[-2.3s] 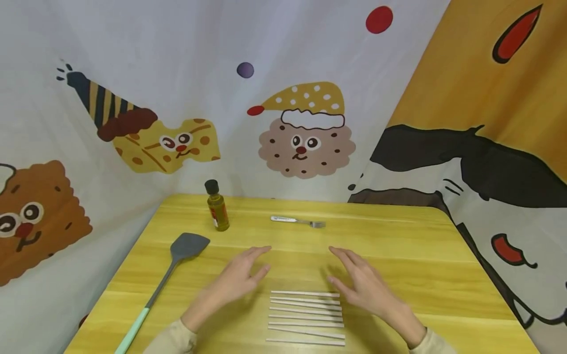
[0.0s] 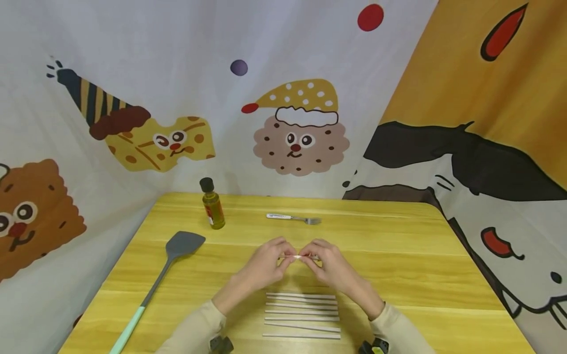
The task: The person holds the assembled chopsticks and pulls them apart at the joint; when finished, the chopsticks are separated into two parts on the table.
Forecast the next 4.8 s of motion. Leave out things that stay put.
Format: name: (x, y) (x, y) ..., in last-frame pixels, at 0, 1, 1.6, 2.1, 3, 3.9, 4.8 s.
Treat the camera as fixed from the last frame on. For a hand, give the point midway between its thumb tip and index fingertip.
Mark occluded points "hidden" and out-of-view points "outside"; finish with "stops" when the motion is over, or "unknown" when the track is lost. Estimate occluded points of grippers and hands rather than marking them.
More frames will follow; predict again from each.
white chopstick tip half: (283, 257) (222, 227) (251, 224) (268, 220) (272, 227) stops
white chopstick handle half: (314, 258) (356, 245) (339, 232) (327, 225) (324, 231) stops
left hand: (297, 261) (233, 229) (256, 224) (272, 220) (276, 228) (271, 221) (279, 265)
right hand: (301, 260) (345, 246) (338, 232) (326, 225) (320, 233) (326, 224) (321, 264)

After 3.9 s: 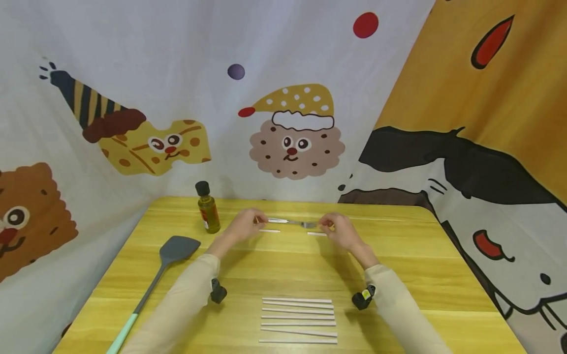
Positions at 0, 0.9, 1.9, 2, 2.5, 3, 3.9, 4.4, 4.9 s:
white chopstick tip half: (280, 299) (280, 299) (281, 297) (281, 296) (281, 292) (281, 272) (276, 269) (272, 274) (203, 252)
white chopstick handle half: (315, 300) (315, 300) (314, 298) (314, 297) (312, 293) (312, 274) (306, 270) (301, 273) (366, 257)
left hand: (268, 225) (275, 269) (290, 298) (289, 297) (292, 298) (294, 278) (287, 273) (282, 278) (215, 256)
right hand: (322, 227) (318, 268) (305, 299) (305, 299) (302, 294) (301, 276) (296, 272) (292, 276) (355, 258)

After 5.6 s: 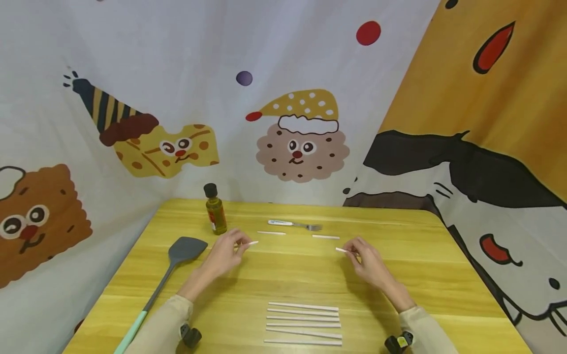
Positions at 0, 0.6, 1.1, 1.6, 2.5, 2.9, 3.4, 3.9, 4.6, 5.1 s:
white chopstick tip half: (245, 245) (271, 230) (276, 236) (275, 237) (275, 238) stops
white chopstick handle half: (350, 253) (328, 236) stops
left hand: (251, 247) (274, 233) (281, 237) (280, 240) (279, 239) (277, 237) (284, 252) (293, 282) (293, 304) (293, 301)
right hand: (347, 253) (331, 240) (325, 240) (323, 242) (323, 241) (324, 239) (320, 249) (313, 279) (308, 305) (308, 302)

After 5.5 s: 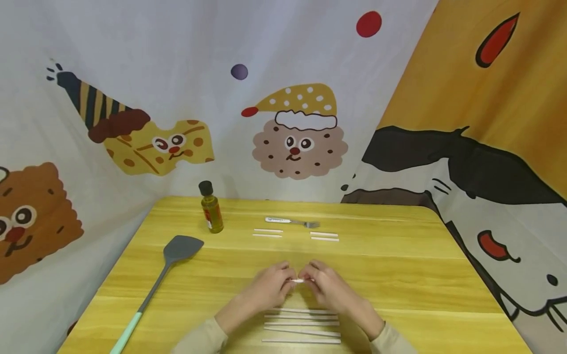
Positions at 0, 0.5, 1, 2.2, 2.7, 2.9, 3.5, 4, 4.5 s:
white chopstick tip half: (283, 280) (282, 267) (280, 270) (279, 272) (279, 272) (278, 271) (225, 243) (249, 233) (264, 230)
white chopstick handle half: (314, 281) (311, 268) (309, 271) (309, 273) (309, 273) (308, 273) (357, 251) (344, 236) (330, 237)
left hand: (296, 286) (296, 273) (291, 276) (290, 277) (290, 277) (288, 276) (233, 243) (257, 233) (270, 232)
right hand: (304, 283) (299, 270) (301, 275) (300, 277) (301, 277) (300, 277) (355, 253) (344, 236) (327, 238)

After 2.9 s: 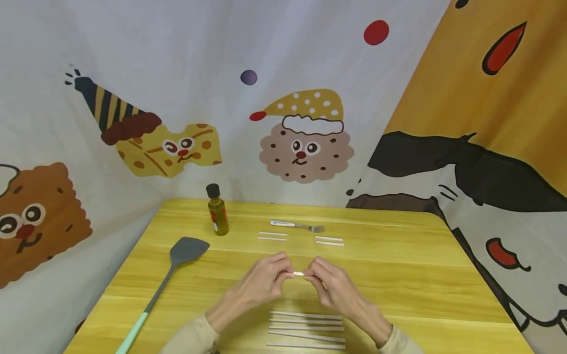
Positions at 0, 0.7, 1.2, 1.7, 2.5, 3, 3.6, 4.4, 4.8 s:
white chopstick tip half: (283, 273) (232, 244) (255, 235) (270, 233) (274, 245) stops
white chopstick handle half: (314, 275) (363, 255) (350, 240) (335, 241) (330, 248) stops
left hand: (294, 279) (239, 245) (263, 236) (276, 234) (278, 245) (279, 247) (280, 246) (294, 287) (299, 309)
right hand: (306, 279) (361, 257) (349, 240) (332, 242) (327, 250) (328, 250) (329, 246) (323, 275) (318, 303)

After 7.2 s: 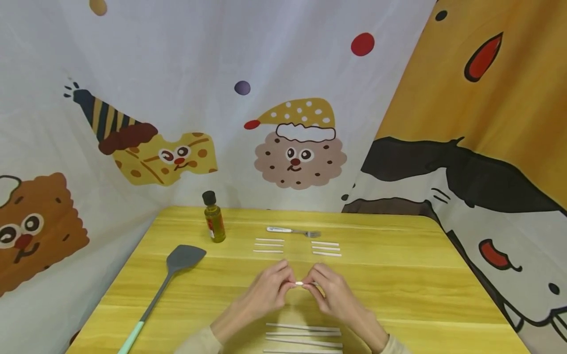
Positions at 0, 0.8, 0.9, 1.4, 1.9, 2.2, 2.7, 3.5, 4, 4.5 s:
white chopstick tip half: (284, 283) (204, 257) (214, 258) (239, 257) (257, 250) (267, 251) (272, 255) (270, 258) stops
white chopstick handle half: (315, 284) (378, 264) (368, 265) (351, 262) (340, 255) (333, 254) (328, 257) (326, 260) stops
left hand: (296, 288) (218, 259) (223, 260) (244, 259) (263, 252) (271, 252) (276, 257) stops
right hand: (303, 287) (368, 266) (362, 266) (350, 262) (336, 256) (330, 255) (326, 259) stops

